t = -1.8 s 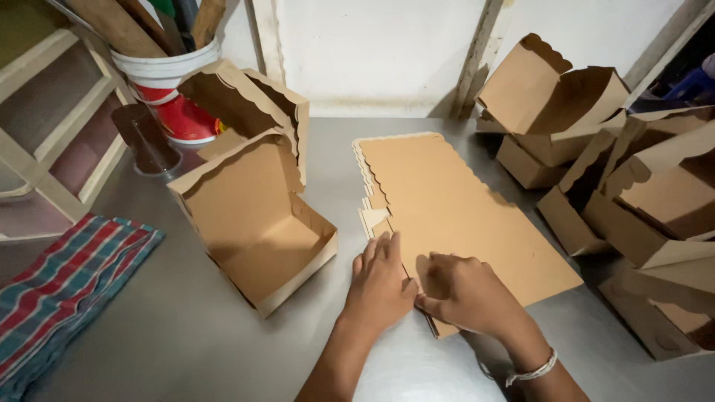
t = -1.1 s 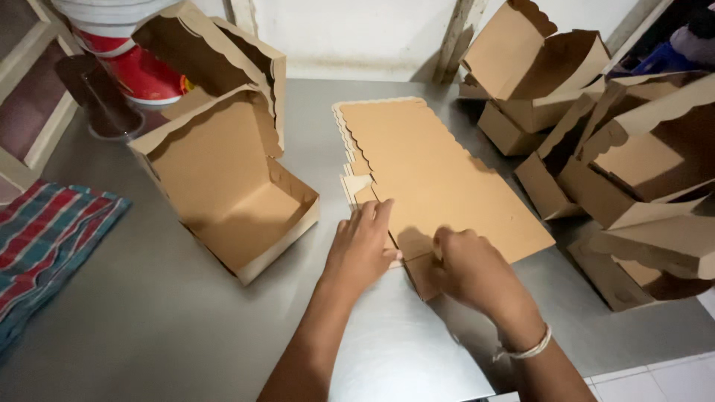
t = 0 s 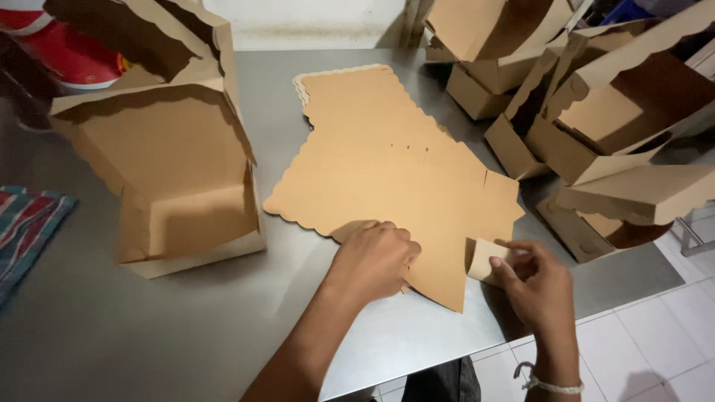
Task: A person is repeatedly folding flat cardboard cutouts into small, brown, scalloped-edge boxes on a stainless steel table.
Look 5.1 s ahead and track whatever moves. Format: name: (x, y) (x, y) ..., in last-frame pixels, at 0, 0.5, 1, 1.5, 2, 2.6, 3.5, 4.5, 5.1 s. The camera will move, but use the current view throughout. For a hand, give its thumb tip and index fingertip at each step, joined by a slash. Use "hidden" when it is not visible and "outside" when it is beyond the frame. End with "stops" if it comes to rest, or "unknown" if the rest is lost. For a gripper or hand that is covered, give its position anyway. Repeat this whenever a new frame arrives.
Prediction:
brown scalloped cardboard box cutout: (397, 201) (396, 199) (396, 193) (396, 202) (406, 195) (407, 195) (408, 189) (422, 180) (377, 196)
left hand: (399, 279)/(399, 271) (427, 249)/(398, 255) (341, 206)/(336, 195) (324, 204)/(298, 185) (337, 219)/(342, 208) (341, 257)/(310, 165) (330, 175)/(305, 166) (323, 184)/(311, 131) (330, 227)/(327, 228)
right hand: (495, 262)/(505, 251) (495, 273)/(481, 248) (445, 263)/(469, 217) (347, 271)/(372, 229) (412, 213)/(405, 202) (358, 253)/(363, 210) (356, 195)/(359, 201) (387, 180)/(356, 170) (445, 241)/(446, 225)

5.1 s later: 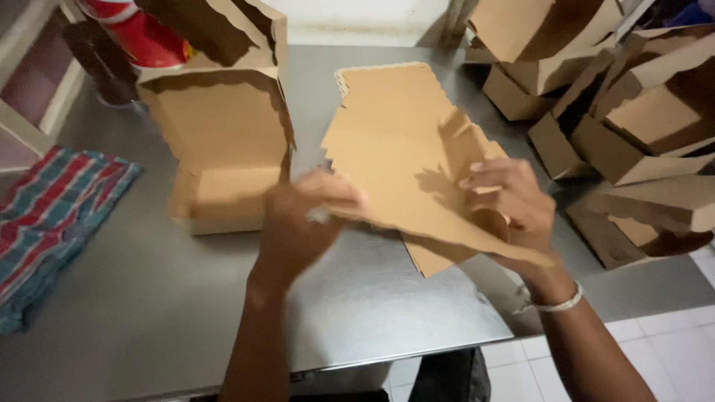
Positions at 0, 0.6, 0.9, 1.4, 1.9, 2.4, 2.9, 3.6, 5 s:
brown scalloped cardboard box cutout: (408, 179) (408, 219) (410, 222) (406, 214) (415, 234) (434, 223) (431, 247) (435, 252) (437, 258)
left hand: (364, 202)/(360, 204) (383, 321)/(389, 318) (405, 323)/(389, 330) (386, 310)/(361, 287) (397, 350)/(405, 330) (472, 284)/(476, 287) (485, 291)/(477, 259) (412, 342)/(416, 274) (412, 365)/(407, 316)
right hand: (468, 224)/(470, 212) (459, 351)/(453, 312) (467, 337)/(460, 336) (460, 315)/(471, 296) (436, 375)/(427, 362) (524, 325)/(535, 304) (504, 307)/(533, 311) (425, 330)/(441, 297) (439, 321)/(471, 299)

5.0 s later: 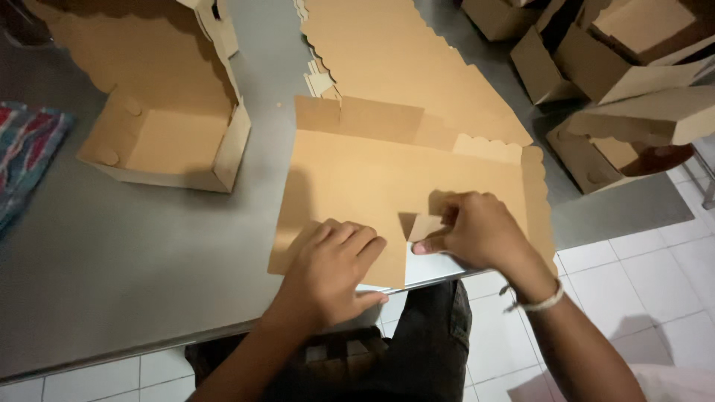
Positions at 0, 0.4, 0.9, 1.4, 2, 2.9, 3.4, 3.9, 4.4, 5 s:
brown scalloped cardboard box cutout: (408, 192) (407, 190) (410, 195) (409, 195) (410, 191) (415, 228) (420, 227) (410, 236) (365, 198) (339, 179)
left hand: (384, 300)/(376, 252) (385, 298)/(384, 238) (336, 325)/(299, 201) (341, 289)/(321, 249) (336, 221)/(295, 191) (303, 349)/(314, 299) (319, 262)/(285, 260) (267, 293)/(286, 248) (323, 274)/(324, 290) (339, 274)/(340, 262)
right hand: (412, 256)/(445, 232) (432, 239)/(449, 206) (405, 297)/(374, 243) (406, 248)/(413, 250) (369, 226)/(379, 204) (341, 318)/(339, 300) (322, 303)/(351, 261) (323, 320)/(316, 319) (490, 310)/(448, 285) (401, 258)/(394, 245)

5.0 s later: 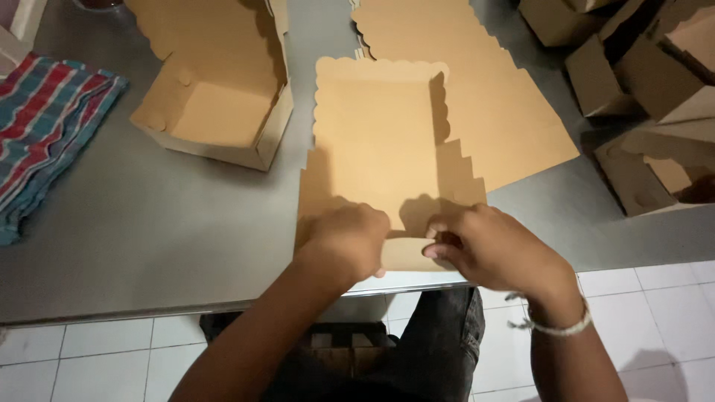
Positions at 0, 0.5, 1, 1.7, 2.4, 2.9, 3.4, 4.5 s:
brown scalloped cardboard box cutout: (382, 170) (382, 159) (382, 158) (410, 138) (414, 116) (386, 100) (412, 83) (428, 42)
left hand: (371, 265)/(372, 253) (343, 246)/(341, 228) (360, 258)/(342, 219) (340, 197)/(372, 189) (359, 174)/(375, 117) (358, 132)/(362, 142) (388, 76)/(398, 87) (479, 86)/(480, 94)
right hand: (436, 257)/(429, 243) (449, 249)/(447, 251) (411, 257)/(413, 211) (502, 194)/(508, 198) (472, 180)/(464, 164) (464, 136)/(452, 130) (464, 130)/(454, 117) (469, 135)/(480, 138)

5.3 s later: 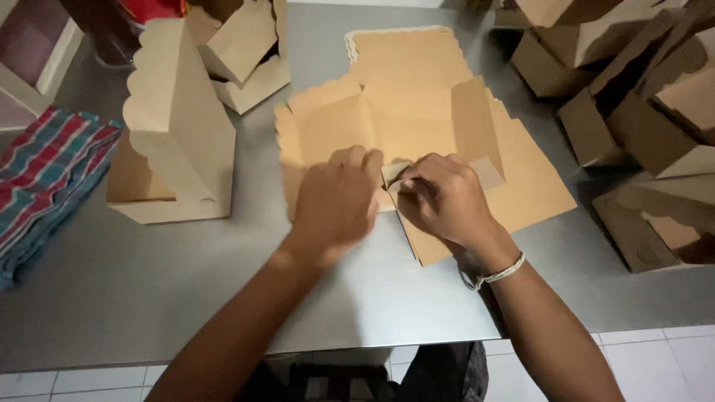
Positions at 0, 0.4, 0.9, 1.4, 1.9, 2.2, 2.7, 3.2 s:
brown scalloped cardboard box cutout: (385, 147) (381, 122) (369, 109) (355, 129) (361, 118) (363, 121) (360, 117) (366, 116)
left hand: (366, 194)/(373, 163) (379, 174)/(374, 183) (395, 158)/(395, 164) (399, 180)/(402, 177) (399, 174)/(403, 178) (408, 173)/(410, 187) (394, 162)/(407, 180) (397, 164)/(403, 173)
right hand: (408, 180)/(404, 182) (406, 187)/(400, 188) (405, 182)/(405, 178) (396, 194)/(396, 191) (402, 193)/(402, 187) (392, 186)/(412, 198) (408, 187)/(405, 190) (406, 180)/(403, 195)

